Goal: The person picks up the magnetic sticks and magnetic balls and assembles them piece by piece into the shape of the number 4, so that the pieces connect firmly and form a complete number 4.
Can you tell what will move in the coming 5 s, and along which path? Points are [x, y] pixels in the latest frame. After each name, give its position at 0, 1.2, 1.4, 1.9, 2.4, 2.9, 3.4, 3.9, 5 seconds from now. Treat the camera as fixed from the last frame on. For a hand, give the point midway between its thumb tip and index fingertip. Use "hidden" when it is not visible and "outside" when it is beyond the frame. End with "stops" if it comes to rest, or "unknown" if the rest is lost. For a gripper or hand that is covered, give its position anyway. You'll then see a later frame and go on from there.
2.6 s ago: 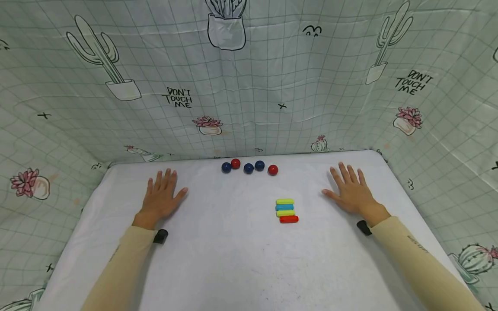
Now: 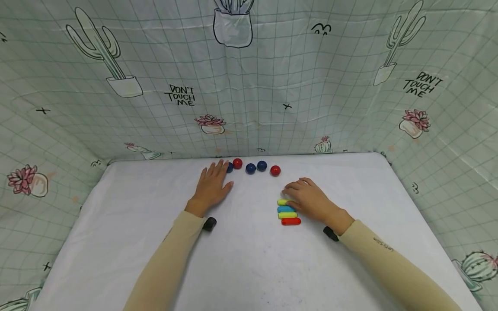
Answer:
dark blue magnetic ball: [230, 168] [228, 178] [228, 180] [231, 190] [236, 200] [240, 204] [240, 206] [236, 207] [229, 206]
yellow magnetic stick: [283, 202] [283, 199] [283, 199] [273, 198] [259, 202] [253, 203] [250, 206] [249, 206] [244, 204]
left hand: [232, 171] [234, 177] [233, 180] [236, 190] [242, 200] [245, 204] [245, 205] [243, 207] [236, 206]
right hand: [286, 198] [286, 199] [286, 198] [277, 198] [262, 202] [257, 203] [254, 204] [256, 202] [277, 173]

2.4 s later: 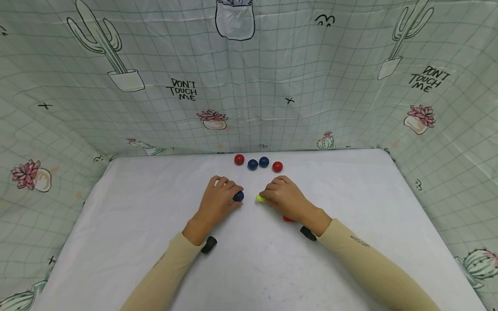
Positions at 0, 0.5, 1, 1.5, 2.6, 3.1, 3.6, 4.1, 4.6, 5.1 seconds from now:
dark blue magnetic ball: [238, 196] [242, 200] [242, 203] [238, 203] [231, 202] [231, 202] [231, 201] [231, 202] stops
yellow magnetic stick: [261, 199] [254, 199] [252, 202] [251, 202] [246, 200] [246, 200] [246, 200] [246, 200] [247, 202] [245, 204]
red magnetic ball: [278, 167] [278, 167] [278, 167] [278, 167] [276, 168] [278, 171] [275, 179] [266, 195] [262, 200] [259, 204]
left hand: [243, 196] [247, 200] [247, 202] [244, 203] [238, 202] stops
right hand: [264, 198] [259, 199] [256, 201] [258, 198] [279, 169] [278, 170] [275, 180] [266, 195] [261, 199] [259, 205]

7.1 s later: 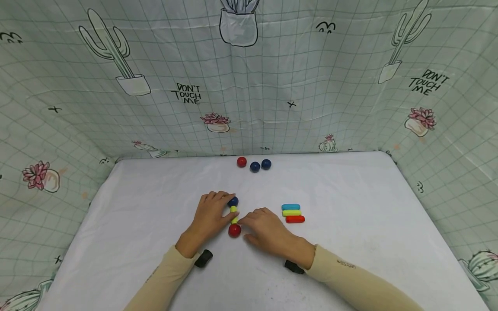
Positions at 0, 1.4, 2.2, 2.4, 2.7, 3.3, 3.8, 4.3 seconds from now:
light blue magnetic stick: [291, 206] [288, 204] [272, 210] [262, 220] [251, 228] [244, 230] stops
left hand: [238, 204] [238, 205] [240, 205] [240, 205] [240, 205] [240, 205] [238, 206] [238, 229]
right hand: [244, 229] [290, 203] [275, 210] [265, 219] [255, 228] [246, 229] stops

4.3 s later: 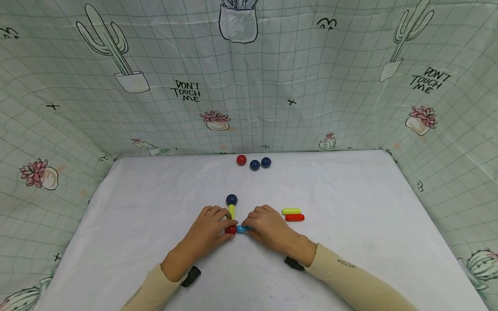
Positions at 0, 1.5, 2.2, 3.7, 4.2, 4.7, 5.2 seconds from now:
dark blue magnetic ball: [232, 200] [232, 200] [227, 191] stops
yellow magnetic stick: [232, 212] [232, 212] [227, 204] stops
red magnetic ball: [231, 230] [230, 228] [227, 220] stops
light blue magnetic stick: [243, 229] [244, 226] [242, 219] stops
dark blue magnetic ball: [266, 162] [266, 162] [265, 163] [262, 202] [259, 214] [256, 215] [256, 217]
left hand: [237, 228] [235, 227] [233, 220] stops
right hand: [246, 229] [271, 172] [267, 164] [264, 202] [260, 214] stops

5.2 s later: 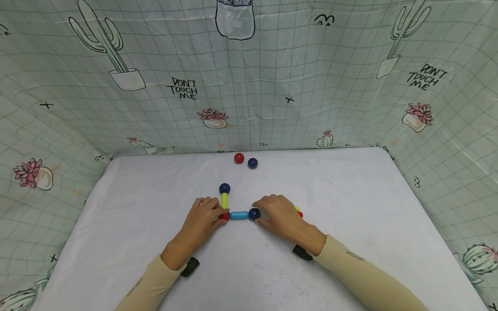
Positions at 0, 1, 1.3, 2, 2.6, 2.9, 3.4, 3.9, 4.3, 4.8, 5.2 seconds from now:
yellow magnetic stick: [296, 208] [288, 209] [288, 207] [287, 206] [286, 206] [283, 201] [277, 195] [262, 198] [256, 198] stops
right hand: [257, 213] [292, 206] [291, 207] [289, 206] [288, 206] [286, 202] [278, 195] [264, 195] [259, 195] stops

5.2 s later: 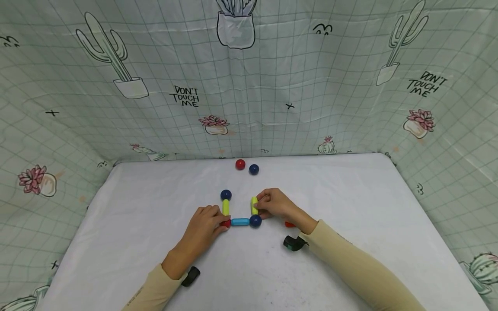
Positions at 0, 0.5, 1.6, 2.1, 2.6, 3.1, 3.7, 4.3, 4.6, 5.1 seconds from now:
dark blue magnetic ball: [254, 169] [254, 169] [254, 169] [254, 169] [254, 169] [254, 169] [253, 169] [253, 179] [252, 187] [253, 192]
left hand: [231, 222] [231, 222] [232, 223] [254, 218] [259, 219] stops
right hand: [257, 203] [257, 203] [259, 203] [263, 189] [261, 176] [260, 168] [254, 167] [254, 177] [254, 184] [254, 191]

